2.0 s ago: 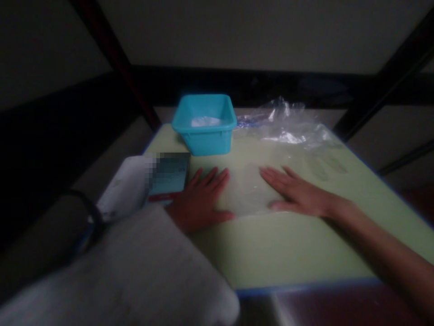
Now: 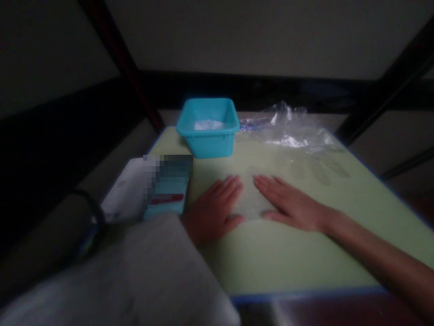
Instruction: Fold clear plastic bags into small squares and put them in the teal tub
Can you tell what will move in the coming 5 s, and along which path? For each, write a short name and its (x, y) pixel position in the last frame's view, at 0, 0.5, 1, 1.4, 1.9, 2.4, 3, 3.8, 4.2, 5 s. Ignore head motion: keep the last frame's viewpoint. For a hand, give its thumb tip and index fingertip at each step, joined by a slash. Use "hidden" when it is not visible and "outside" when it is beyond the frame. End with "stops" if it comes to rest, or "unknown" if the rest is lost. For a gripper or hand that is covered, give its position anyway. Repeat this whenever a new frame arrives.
left hand: (243, 220)/(243, 189) (246, 226)/(243, 182) (241, 223)/(239, 187) (241, 244)/(240, 188) (243, 223)/(244, 207) (243, 224)/(240, 211) (242, 224)/(239, 211) (241, 223)/(239, 210) (235, 212)/(241, 207) (236, 215)/(237, 216)
right hand: (264, 219)/(254, 183) (290, 223)/(273, 175) (286, 214)/(269, 176) (287, 214)/(270, 176) (282, 224)/(287, 224) (287, 215)/(293, 222) (291, 217)/(290, 219) (289, 215)/(279, 212) unknown

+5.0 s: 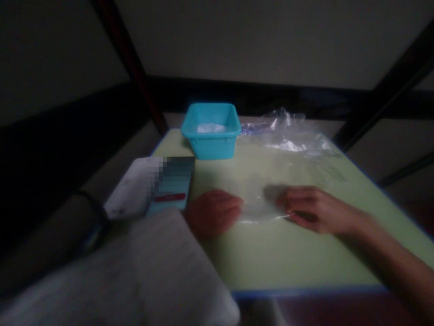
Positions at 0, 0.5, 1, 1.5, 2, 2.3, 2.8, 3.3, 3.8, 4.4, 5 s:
clear plastic bag: (258, 199) (268, 207) (268, 217) (257, 214) (256, 214) (255, 211) (256, 210) (246, 219) (245, 221) (249, 214) (250, 212)
left hand: (236, 215)/(237, 216) (237, 205)/(239, 210) (241, 197)/(240, 203) (226, 189)/(224, 177) (231, 198)/(235, 174) (233, 200)/(237, 175) (235, 199)/(240, 179) (233, 199)/(242, 187) (231, 199)/(240, 193) (230, 194)/(236, 192) (229, 195)/(235, 192)
right hand: (289, 216)/(286, 220) (302, 203)/(306, 209) (285, 186)/(291, 192) (286, 178)/(286, 180) (280, 190)/(270, 186) (280, 191)/(269, 186) (282, 185)/(277, 182) (281, 213)/(283, 216) (271, 228)/(249, 178) (273, 227)/(258, 176) unknown

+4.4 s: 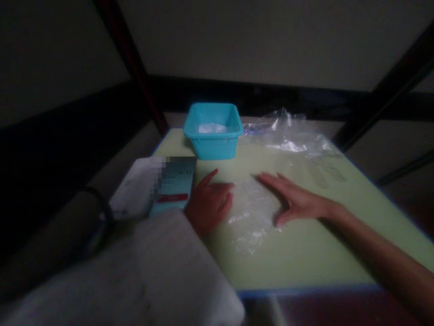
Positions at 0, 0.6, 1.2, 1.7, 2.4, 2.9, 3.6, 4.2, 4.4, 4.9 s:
left hand: (231, 194)/(237, 193) (231, 195)/(236, 193) (231, 196)/(237, 194) (242, 209)/(244, 186) (253, 229)/(246, 191) (232, 193)/(231, 176) (230, 196)/(236, 189) (231, 197)/(236, 191) stops

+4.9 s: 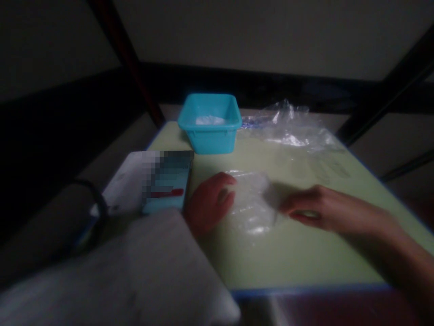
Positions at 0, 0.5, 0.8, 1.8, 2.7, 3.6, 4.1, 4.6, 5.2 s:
clear plastic bag: (251, 204) (248, 202) (247, 190) (247, 184) stops
left hand: (230, 192)/(236, 188) (233, 192)/(237, 197) (232, 184)/(233, 189) (224, 183)/(219, 170) (221, 180)/(218, 168) (230, 188)/(232, 166) (229, 190)/(230, 167) (230, 195)/(230, 169) (227, 199)/(234, 172)
right hand: (293, 219)/(282, 223) (285, 212)/(276, 213) (274, 185)/(276, 188) (268, 176)/(271, 164) (256, 211)/(256, 175) (255, 212)/(253, 176) (255, 212)/(253, 175) (259, 197)/(255, 171) (269, 173)/(269, 172)

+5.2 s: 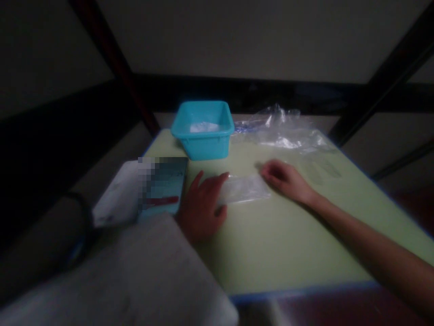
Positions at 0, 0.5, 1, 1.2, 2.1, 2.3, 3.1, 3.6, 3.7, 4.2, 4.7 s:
clear plastic bag: (241, 189) (241, 189) (241, 197) (238, 196) (239, 194) (239, 194) (241, 198) stops
left hand: (223, 204)/(229, 177) (218, 196)/(226, 174) (222, 199)/(232, 187) (236, 224)/(249, 208) unknown
right hand: (264, 176)/(264, 175) (267, 178)/(269, 179) (265, 201)/(268, 202) (263, 207)/(268, 209) (260, 212)/(269, 212) (259, 212)/(268, 213) (259, 212)/(268, 212) (259, 212)/(267, 213) (259, 211)/(268, 213) (260, 211)/(267, 214) (266, 215)/(269, 219)

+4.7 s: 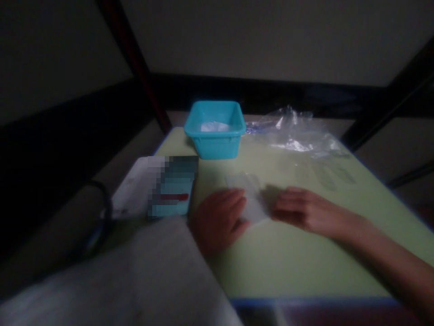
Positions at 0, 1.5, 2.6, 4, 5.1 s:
left hand: (247, 221)/(248, 205) (246, 224)/(252, 204) (242, 208)/(244, 215) (240, 191)/(237, 180) (248, 220)/(251, 194)
right hand: (275, 218)/(278, 223) (276, 214)/(270, 215) (273, 208)/(270, 211) (250, 225)/(248, 189) (245, 231)/(249, 188)

